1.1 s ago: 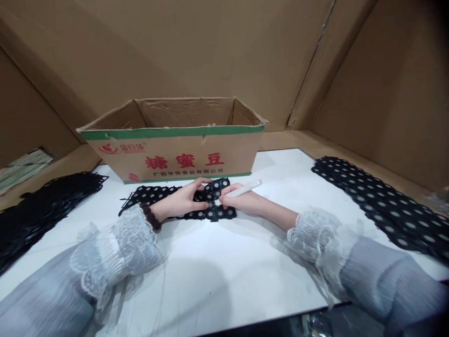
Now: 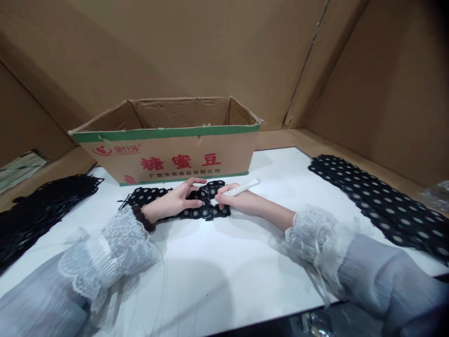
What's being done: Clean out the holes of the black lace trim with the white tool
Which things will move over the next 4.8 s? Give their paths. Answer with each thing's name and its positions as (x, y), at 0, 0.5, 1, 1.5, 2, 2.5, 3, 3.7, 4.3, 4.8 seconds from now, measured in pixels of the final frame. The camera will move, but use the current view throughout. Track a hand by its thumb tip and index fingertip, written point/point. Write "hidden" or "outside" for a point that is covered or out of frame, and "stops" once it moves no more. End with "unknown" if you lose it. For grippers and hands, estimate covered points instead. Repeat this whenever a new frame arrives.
white pen-shaped tool: (236, 191) (237, 193) (235, 196) (235, 196) (246, 185) (246, 187) (244, 189) (240, 185) (241, 189) (234, 194)
left hand: (203, 202)/(208, 182) (205, 213)/(212, 184) (206, 210)/(214, 186) (207, 212)/(215, 187) (209, 193)/(209, 192) (210, 190)/(208, 192) (209, 188)/(206, 181) (207, 188)/(202, 176) (210, 193)/(205, 174) (210, 194)/(206, 177)
right hand: (217, 199)/(222, 209) (219, 206)/(226, 212) (218, 206)/(227, 210) (216, 205)/(222, 210) (222, 183)/(225, 196) (223, 186)/(223, 194) (220, 186)/(229, 196) (219, 184)/(226, 194) (219, 188)/(229, 196) (215, 187)/(220, 195)

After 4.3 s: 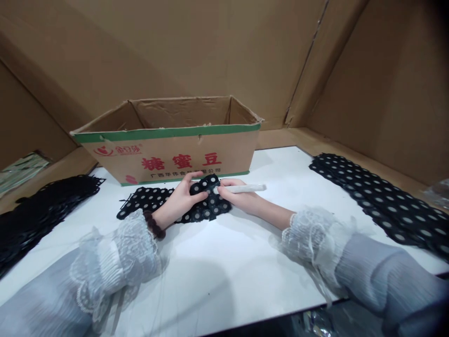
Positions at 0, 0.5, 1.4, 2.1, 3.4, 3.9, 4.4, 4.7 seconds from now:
white pen-shaped tool: (241, 188) (233, 193) (239, 195) (244, 187) (243, 193) (236, 198) (249, 187) (248, 188)
left hand: (209, 192)/(205, 174) (210, 194)/(205, 177) (212, 200)/(207, 178) (214, 201)/(204, 175) (211, 198)/(204, 178) (212, 196)/(206, 177) (206, 183)/(208, 187) (211, 188)/(210, 192)
right hand: (219, 188)/(228, 195) (215, 187)/(220, 194) (218, 199)/(225, 204) (223, 193)/(231, 201) (219, 193)/(229, 200) (218, 192)/(223, 199) (226, 180)/(228, 194) (223, 183)/(226, 196)

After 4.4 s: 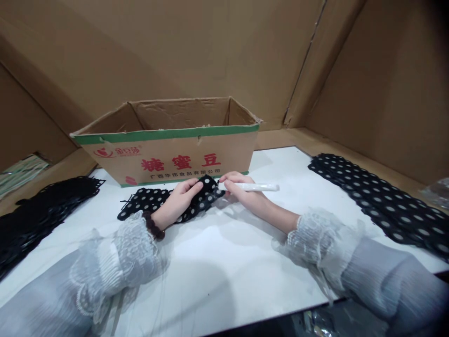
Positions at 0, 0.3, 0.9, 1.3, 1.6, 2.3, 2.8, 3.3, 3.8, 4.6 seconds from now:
white pen-shaped tool: (249, 187) (248, 189) (248, 190) (233, 205) (248, 185) (246, 192) (240, 200) (248, 190) (245, 191) (241, 200)
left hand: (206, 183)/(208, 188) (211, 189)/(210, 192) (211, 190)/(211, 195) (210, 194)/(200, 201) (204, 187)/(198, 195) (212, 194)/(209, 194) (213, 196)/(211, 194) (206, 188)/(204, 186) (213, 195)/(208, 190) (213, 196)/(209, 196)
right hand: (225, 180)/(228, 195) (223, 184)/(226, 196) (222, 185)/(226, 198) (216, 188)/(220, 194) (223, 185)/(226, 197) (222, 187)/(219, 195) (219, 191)/(220, 199) (222, 187)/(228, 199) (221, 187)/(217, 194) (219, 194)/(222, 201)

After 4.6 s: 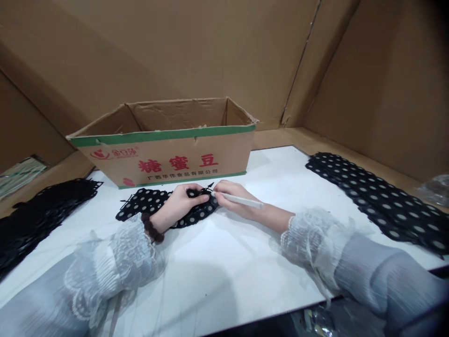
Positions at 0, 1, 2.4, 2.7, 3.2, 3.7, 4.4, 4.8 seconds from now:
black dotted lace trim strip: (167, 203) (166, 204) (165, 203) (167, 204) (168, 207) (205, 152) (198, 130) (245, 116)
white pen-shaped tool: (238, 199) (241, 188) (255, 187) (251, 187) (266, 170) stops
left hand: (211, 197)/(206, 196) (210, 194)/(206, 191) (207, 192)/(199, 181) (202, 190)/(198, 185) (200, 181)/(201, 175) (179, 18)/(191, 17) (159, 8)/(179, 33) unknown
right hand: (216, 194)/(219, 202) (219, 186)/(218, 196) (235, 172)/(235, 170) (253, 171)/(246, 170) (212, 181)/(208, 181) (194, 10)/(196, 29) (199, 33)/(201, 45) outside/(253, 9)

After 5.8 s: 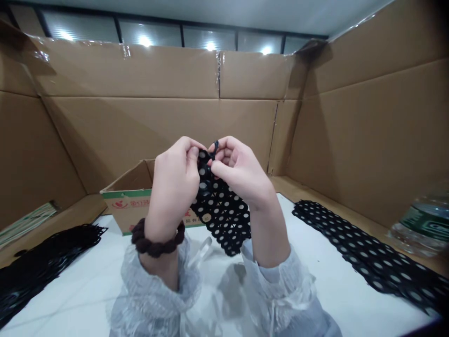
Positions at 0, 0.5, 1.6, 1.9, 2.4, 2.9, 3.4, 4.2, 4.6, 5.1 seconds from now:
black dotted lace trim strip: (221, 204) (211, 194) (230, 193) (229, 194) (233, 197) (221, 201) (228, 199) (217, 197) (203, 212) (217, 196)
small black round piece: (202, 155) (153, 142) hidden hidden hidden hidden hidden hidden hidden hidden
small black round piece: hidden hidden hidden (212, 167) (139, 134) hidden hidden hidden hidden hidden
left hand: (198, 149)/(207, 152) (153, 142)/(154, 135) (171, 153)/(166, 146) (219, 172)/(216, 167) (141, 135)/(157, 136) (223, 161)/(222, 164) (204, 166)/(214, 163) (191, 154)/(195, 156) (211, 172)/(213, 169) (215, 165)/(221, 166)
right hand: (212, 164)/(211, 154) (216, 157)/(213, 142) (216, 159)/(221, 127) (215, 154)/(224, 125) (222, 162)/(226, 128) (219, 162)/(222, 138) (213, 166)/(216, 139) (210, 169)/(204, 153) (206, 167)/(203, 147) (211, 159)/(209, 140)

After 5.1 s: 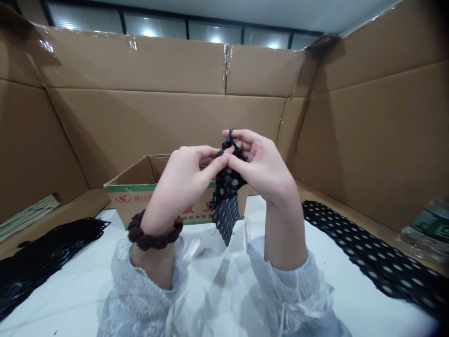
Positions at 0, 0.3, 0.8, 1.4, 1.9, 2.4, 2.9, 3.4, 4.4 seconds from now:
black dotted lace trim strip: (227, 192) (223, 204) (225, 199) (223, 201) (225, 205) (243, 194) (229, 189) (226, 183) (220, 188)
small black round piece: hidden hidden hidden hidden hidden hidden (221, 157) (160, 142) hidden
left hand: (227, 159)/(231, 161) (211, 155)/(215, 157) (187, 153)/(189, 153) (226, 155)/(230, 155) (221, 157)/(222, 167) (191, 161)/(190, 159) (226, 160)/(224, 160) (157, 142)/(160, 144) (205, 144)/(216, 150)
right hand: (222, 152)/(220, 134) (223, 159)/(218, 141) (223, 157)/(219, 145) (227, 146)/(226, 139) (220, 159)/(214, 149) (236, 156)/(234, 133) (229, 162)/(227, 114) (245, 162)/(247, 112) (218, 161)/(214, 164)

